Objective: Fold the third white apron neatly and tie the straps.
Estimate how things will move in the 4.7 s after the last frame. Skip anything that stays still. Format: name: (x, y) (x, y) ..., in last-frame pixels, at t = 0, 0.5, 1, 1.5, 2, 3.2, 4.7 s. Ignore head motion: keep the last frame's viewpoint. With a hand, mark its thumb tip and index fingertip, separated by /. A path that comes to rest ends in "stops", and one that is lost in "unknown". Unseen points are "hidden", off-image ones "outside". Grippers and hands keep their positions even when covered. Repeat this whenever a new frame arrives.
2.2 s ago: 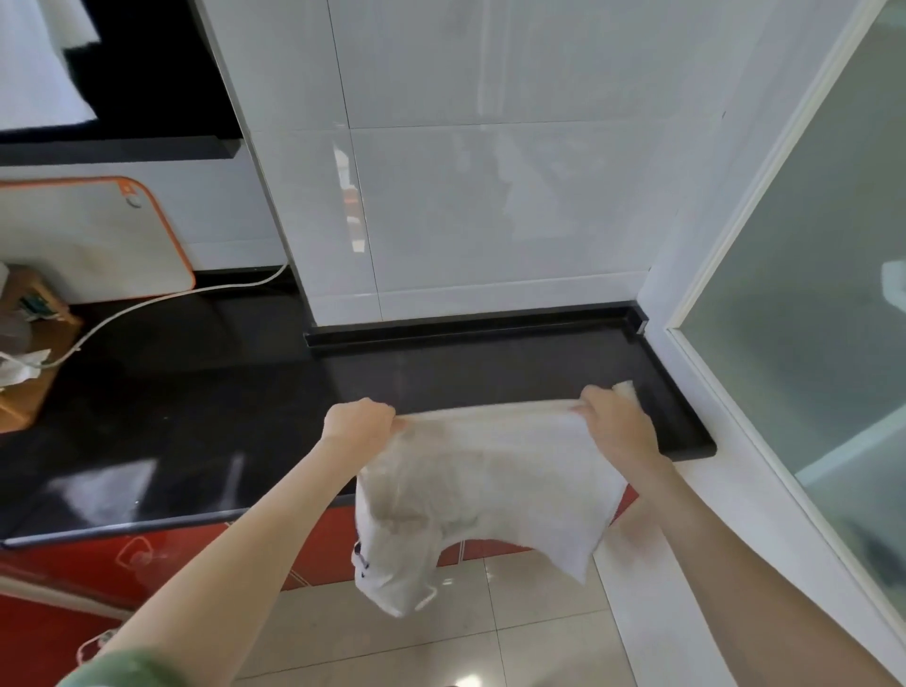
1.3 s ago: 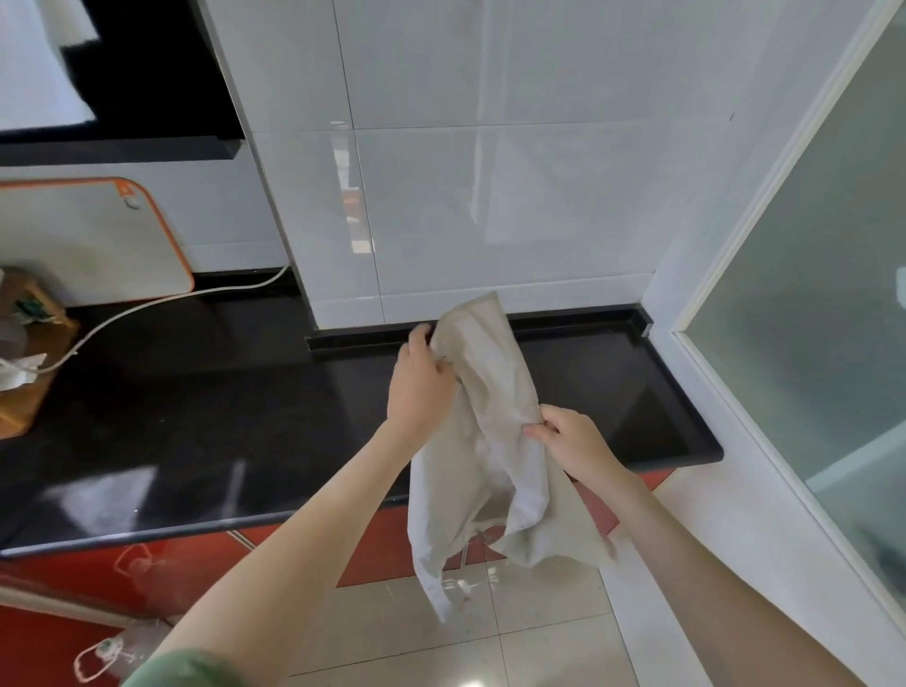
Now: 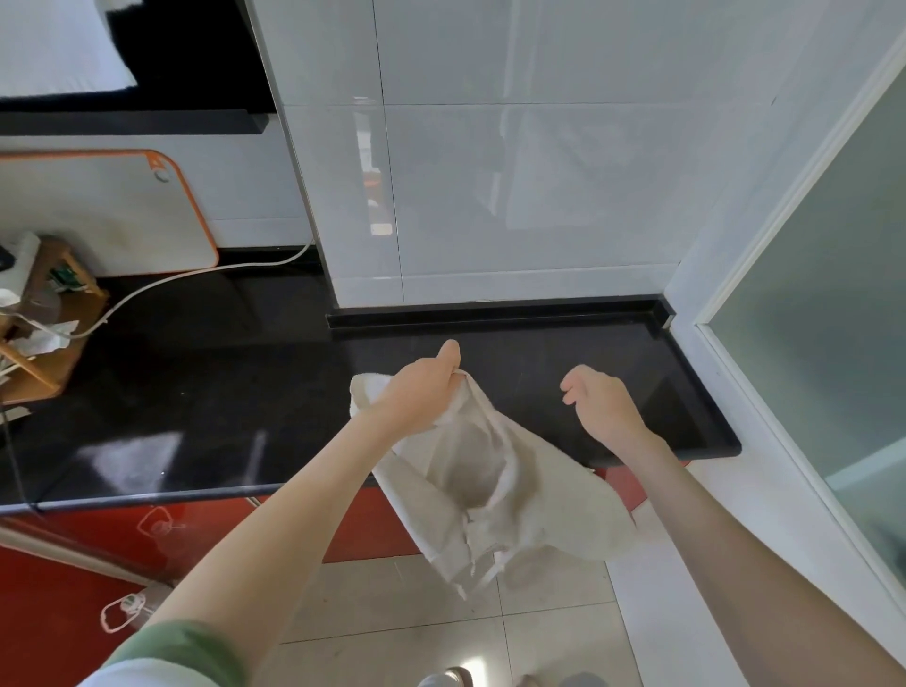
white apron with straps: (481, 489) (463, 475) (469, 461) (485, 477) (524, 502) (495, 470) (493, 469)
left hand: (450, 370)/(444, 373) (495, 338)/(484, 349) (413, 345)/(409, 352) (403, 409)/(401, 360) (562, 417)/(600, 412) (510, 375)/(525, 347) (374, 407)/(385, 414)
right hand: (583, 390)/(565, 389) (473, 424)/(480, 401) (597, 420)/(590, 438) (562, 396)/(581, 409) (531, 366)/(538, 375) (542, 379)/(542, 396) (634, 421)/(623, 418)

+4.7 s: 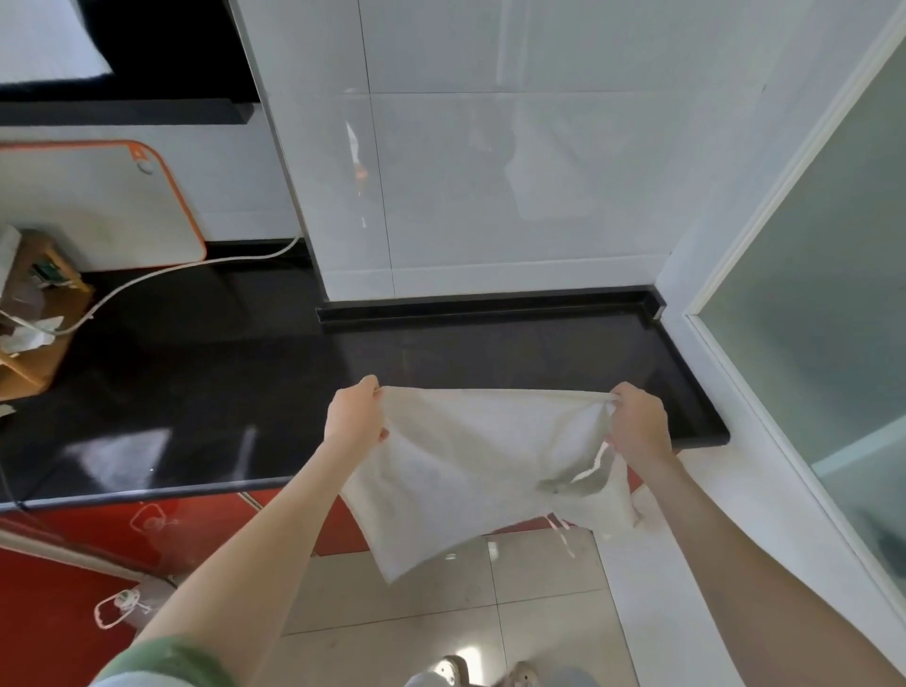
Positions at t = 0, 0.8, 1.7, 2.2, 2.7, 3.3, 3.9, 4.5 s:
white apron with straps: (484, 460) (490, 401) (428, 397) (424, 394) (413, 385) (425, 400) (427, 395) (416, 406)
left hand: (364, 400)/(375, 407) (363, 303)/(368, 304) (378, 336)/(326, 323) (339, 336)/(334, 340) (295, 320)/(271, 307) (443, 386)/(415, 339) (506, 381)/(507, 352) (481, 403)/(466, 381)
right hand: (624, 412)/(614, 409) (590, 307)/(582, 318) (490, 348)/(498, 331) (475, 359)/(464, 322) (419, 370)/(418, 339) (486, 386)/(494, 386) (533, 390)/(532, 380) (603, 340)/(628, 364)

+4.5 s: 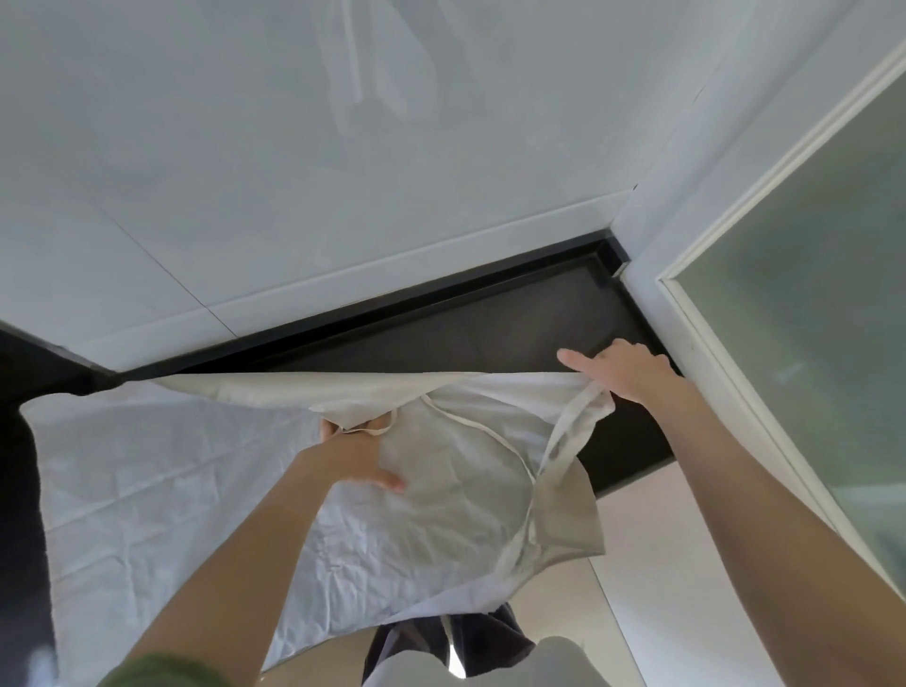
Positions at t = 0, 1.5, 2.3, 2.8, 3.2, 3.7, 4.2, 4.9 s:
white apron with straps: (319, 510) (365, 498) (356, 481) (371, 468) (374, 492) (373, 478) (389, 483) (404, 497)
left hand: (413, 484)/(384, 440) (460, 441)/(427, 351) (463, 402)/(435, 374) (535, 469)/(478, 386) (415, 402)/(416, 382) (261, 445)/(223, 369) (320, 426)/(301, 415) (295, 422)/(297, 425)
right hand: (565, 353)/(596, 368) (624, 428)/(611, 374) (634, 462)/(632, 467) (662, 465)/(671, 460) (501, 399)/(498, 379) (406, 371)/(418, 371) (444, 386)/(432, 376) (439, 397)/(457, 396)

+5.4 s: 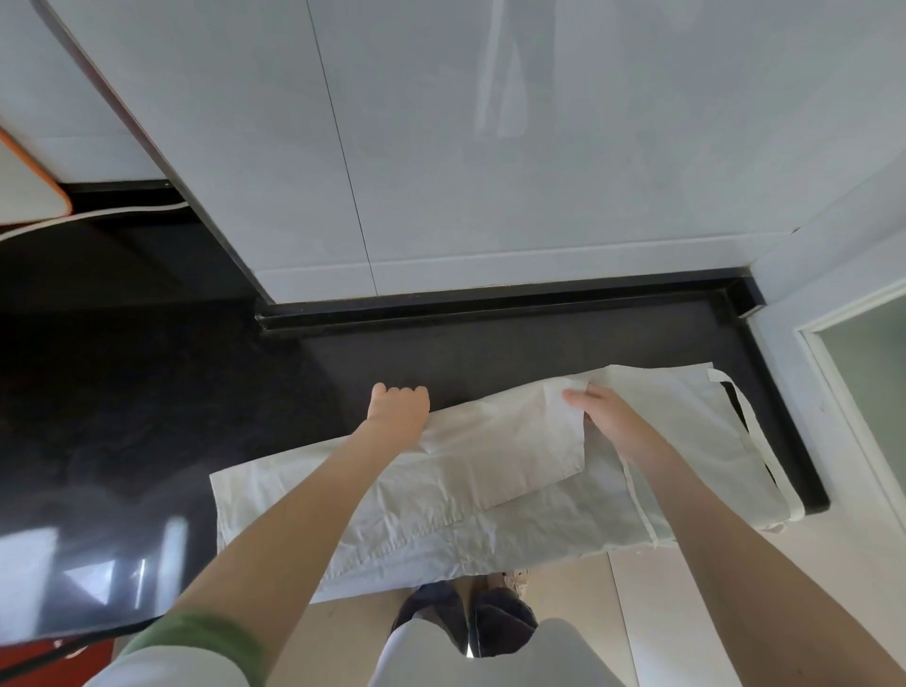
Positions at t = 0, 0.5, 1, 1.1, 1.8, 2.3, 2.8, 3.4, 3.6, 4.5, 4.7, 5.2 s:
white apron with straps: (495, 484) (488, 487) (478, 481) (478, 480) (467, 470) (457, 423) (460, 426) (466, 446) (462, 448) (476, 466) (477, 457) (472, 449)
left hand: (408, 414)/(414, 400) (404, 405)/(411, 394) (384, 399)/(394, 367) (386, 399)/(395, 368) (372, 371)/(406, 347) (436, 416)/(430, 362) (416, 395)/(400, 365) (216, 569)/(193, 568) (233, 604)/(178, 623) (260, 492)/(271, 487) (263, 502)/(268, 493) (258, 506)/(251, 485)
right hand: (560, 397)/(556, 406) (594, 463)/(607, 475) (592, 462)/(627, 466) (590, 447)/(621, 456) (540, 357)/(541, 370) (493, 380)/(498, 321) (460, 446)/(449, 435) (428, 542)/(415, 488) (426, 546)/(417, 486) (394, 581)/(412, 535) (416, 539)/(408, 538) (400, 529)/(403, 505)

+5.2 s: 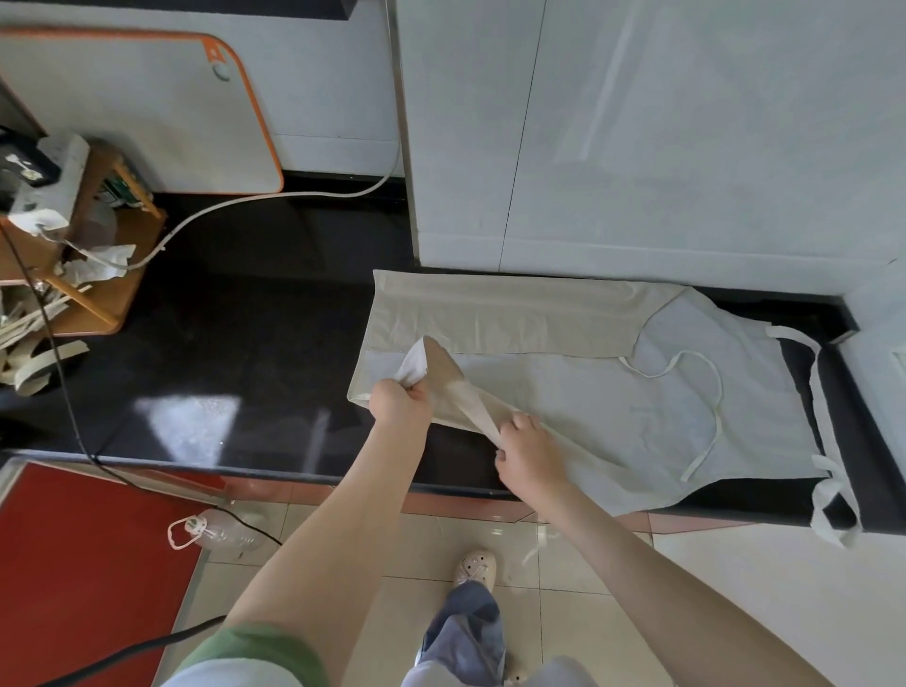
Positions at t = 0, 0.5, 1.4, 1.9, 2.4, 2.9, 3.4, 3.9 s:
white apron with straps: (573, 385) (575, 373) (555, 375) (554, 379) (538, 385) (531, 388) (544, 376) (544, 384)
left hand: (402, 392)/(393, 383) (382, 387)/(389, 383) (515, 367)/(514, 373) (564, 368)/(569, 332) (573, 392)/(598, 339) (670, 422)/(683, 355) (647, 477)/(674, 412) (624, 478)/(653, 413)
right hand: (501, 444)/(503, 430) (572, 416)/(561, 398) (632, 402)/(618, 398) (671, 361)/(665, 351) (730, 356)/(730, 356) (772, 419)/(824, 424) (674, 483)/(678, 480) (704, 493)/(713, 493)

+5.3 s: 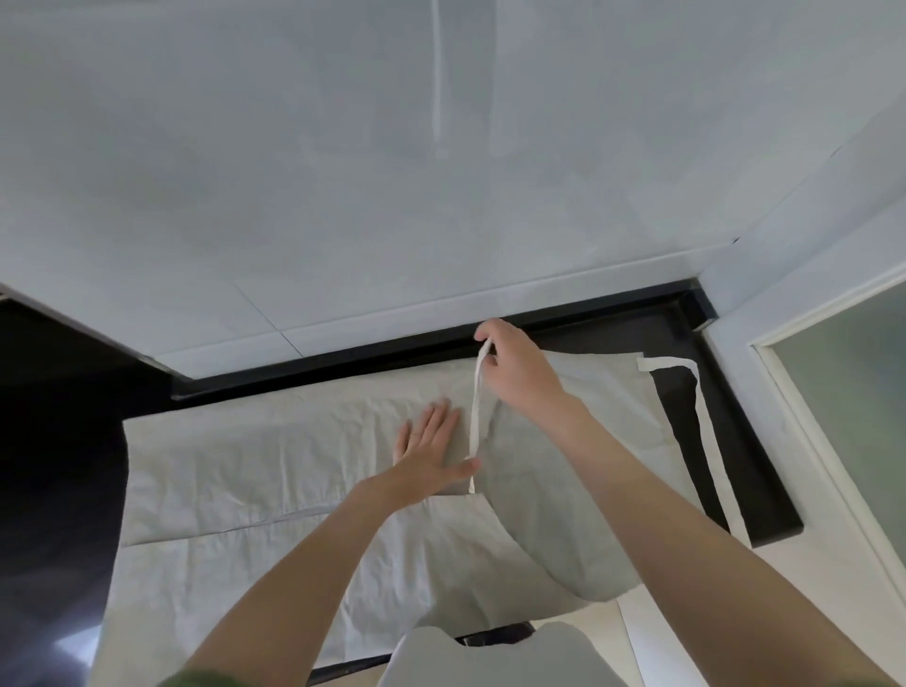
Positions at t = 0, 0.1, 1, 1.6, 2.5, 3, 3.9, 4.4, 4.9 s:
white apron with straps: (396, 503) (394, 503) (383, 496) (374, 508) (364, 525) (362, 511) (366, 517) (395, 504) (411, 499)
left hand: (474, 455)/(452, 404) (473, 451)/(449, 404) (517, 517)/(526, 437) (569, 435)/(547, 447) (524, 412)/(550, 468) (437, 464)/(438, 458) (535, 378)/(541, 354) (545, 349)/(543, 337) (452, 400)/(419, 354)
right hand: (494, 355)/(477, 336) (467, 365)/(434, 334) (664, 484)/(691, 478) (556, 484)/(541, 472) (550, 456)/(540, 468) (561, 461)/(573, 424) (600, 430)/(601, 433) (621, 429)/(620, 434) (472, 394)/(485, 365)

